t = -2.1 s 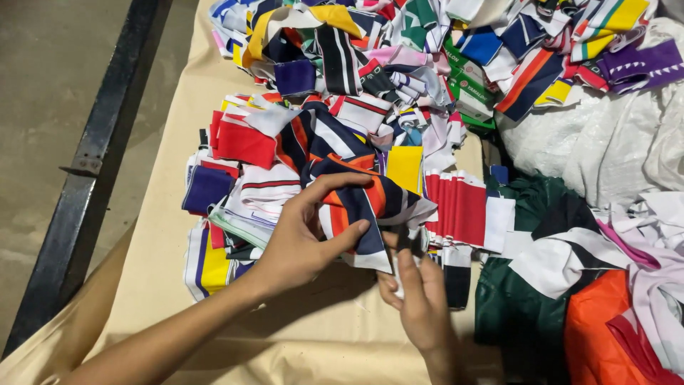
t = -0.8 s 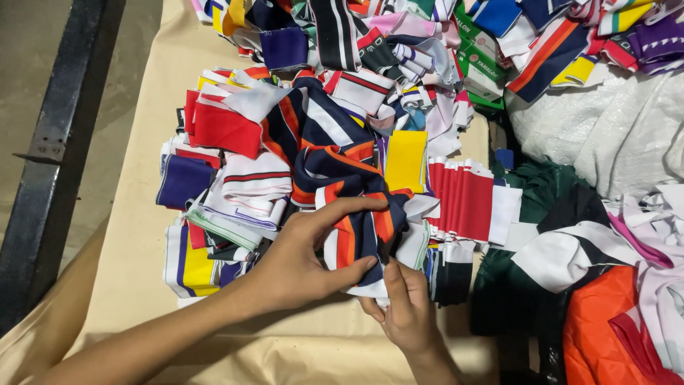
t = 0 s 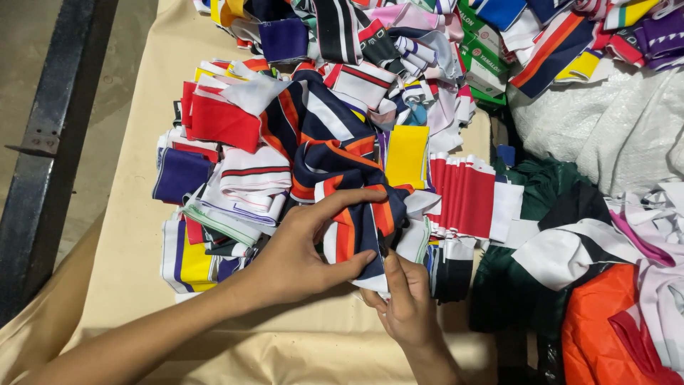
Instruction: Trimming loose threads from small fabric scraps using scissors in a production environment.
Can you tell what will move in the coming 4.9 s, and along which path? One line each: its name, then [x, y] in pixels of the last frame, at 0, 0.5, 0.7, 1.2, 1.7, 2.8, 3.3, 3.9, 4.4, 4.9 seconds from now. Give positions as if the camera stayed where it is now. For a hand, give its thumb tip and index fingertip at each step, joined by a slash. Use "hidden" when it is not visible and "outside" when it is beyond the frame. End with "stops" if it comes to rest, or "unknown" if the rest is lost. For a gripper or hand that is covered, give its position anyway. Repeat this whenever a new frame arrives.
black thread snips with white wrapped handle: [387, 257] [386, 258] [386, 256] [382, 254] [384, 255] [383, 254] [378, 242] [376, 251] [377, 250] [384, 241]
left hand: [372, 252]/[382, 195] [369, 252]/[382, 195] [371, 251]/[382, 194] [377, 252]/[382, 194] [383, 253]/[387, 195] [387, 253]/[390, 190] [373, 245]/[372, 179] [371, 250]/[379, 186] [374, 249]/[380, 184] [383, 241]/[391, 174]
right hand: [388, 256]/[369, 280] [386, 257]/[365, 278] [385, 256]/[363, 273] [385, 256]/[356, 262] [387, 259]/[356, 260] [383, 257]/[359, 268] [381, 246]/[365, 275] [378, 255]/[355, 273] [379, 254]/[355, 265] [386, 246]/[368, 270]

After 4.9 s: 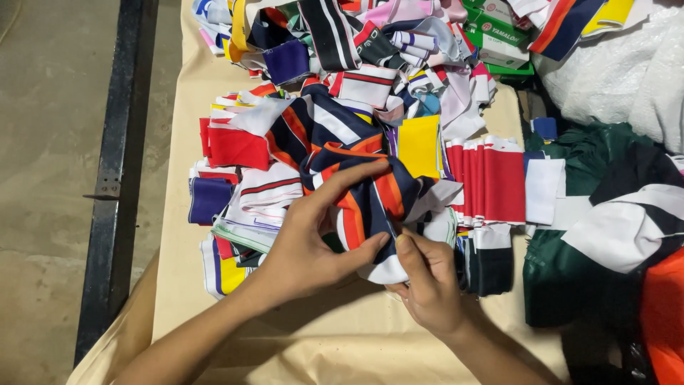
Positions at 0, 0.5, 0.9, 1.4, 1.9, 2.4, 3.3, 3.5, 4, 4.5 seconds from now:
navy, orange and white striped fabric strip: [359, 187] [364, 175] [363, 174] [365, 171] [350, 161] [356, 166] stops
black thread snips with white wrapped handle: [400, 235] [402, 220] [401, 221] [401, 218] [385, 204] [392, 207] [398, 212] [397, 211] [400, 209] [404, 210]
left hand: [385, 234]/[384, 167] [391, 214]/[390, 146] [388, 215]/[389, 148] [387, 211]/[386, 141] [374, 201]/[368, 119] [380, 207]/[376, 131] [370, 206]/[375, 131] stops
right hand: [401, 240]/[388, 266] [404, 224]/[390, 251] [402, 224]/[396, 258] [400, 223]/[382, 245] [384, 208]/[372, 238] [393, 208]/[389, 242] [399, 214]/[388, 246] [400, 214]/[392, 249] [403, 211]/[396, 246] [408, 211]/[401, 247]

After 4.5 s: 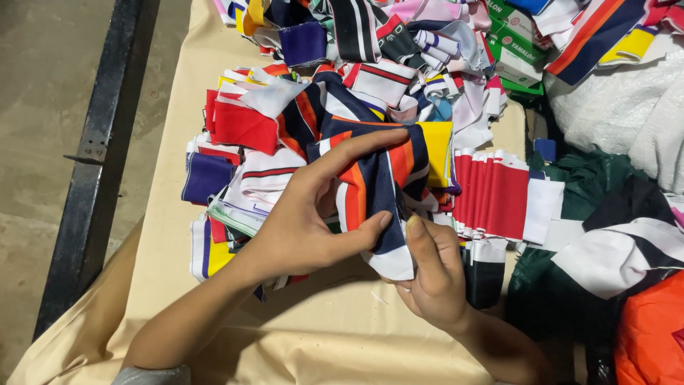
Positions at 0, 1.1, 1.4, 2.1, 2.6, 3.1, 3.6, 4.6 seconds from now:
navy, orange and white striped fabric strip: [370, 171] [349, 157] [353, 156] [356, 168] [345, 159] [356, 157] [377, 162] [354, 155]
black thread snips with white wrapped handle: [409, 220] [398, 234] [398, 224] [404, 233] [403, 232] [420, 225] [453, 227] [413, 232]
left hand: [387, 215]/[399, 136] [362, 175]/[358, 116] [367, 180]/[356, 118] [381, 206]/[373, 129] [366, 180]/[354, 107] [379, 195]/[352, 103] [387, 210]/[367, 146] [369, 173]/[349, 122]
right hand: [413, 222]/[401, 258] [413, 230]/[390, 239] [411, 223]/[391, 245] [412, 224]/[391, 243] [420, 225]/[389, 214] [390, 233]/[395, 233] [418, 228]/[420, 208] [380, 244]/[396, 247]

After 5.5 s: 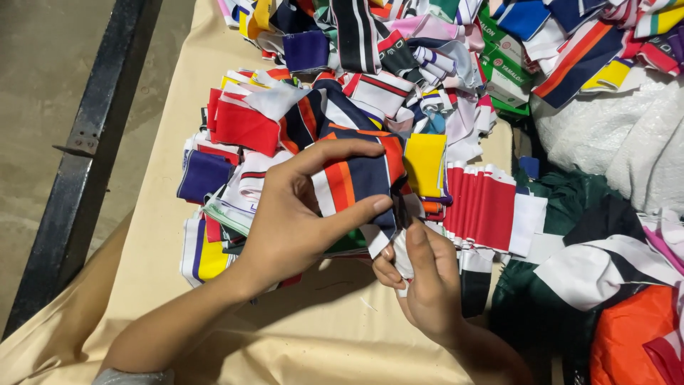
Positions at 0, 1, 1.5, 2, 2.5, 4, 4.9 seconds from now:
navy, orange and white striped fabric strip: [357, 171] [366, 177] [369, 180] [368, 181] [371, 185] [368, 191] [366, 180]
left hand: [385, 200]/[380, 152] [396, 211]/[388, 137] [402, 222]/[398, 145] [402, 220]/[393, 143] [405, 227]/[401, 149] [405, 237]/[403, 157] [393, 214]/[399, 175]

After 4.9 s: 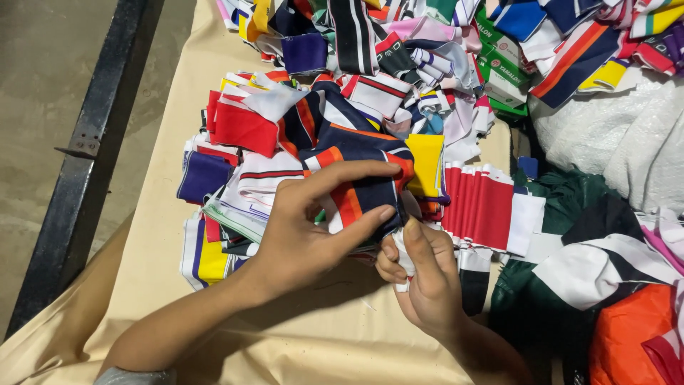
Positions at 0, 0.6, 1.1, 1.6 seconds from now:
left hand: [390, 210]/[395, 171] [394, 224]/[398, 164] stops

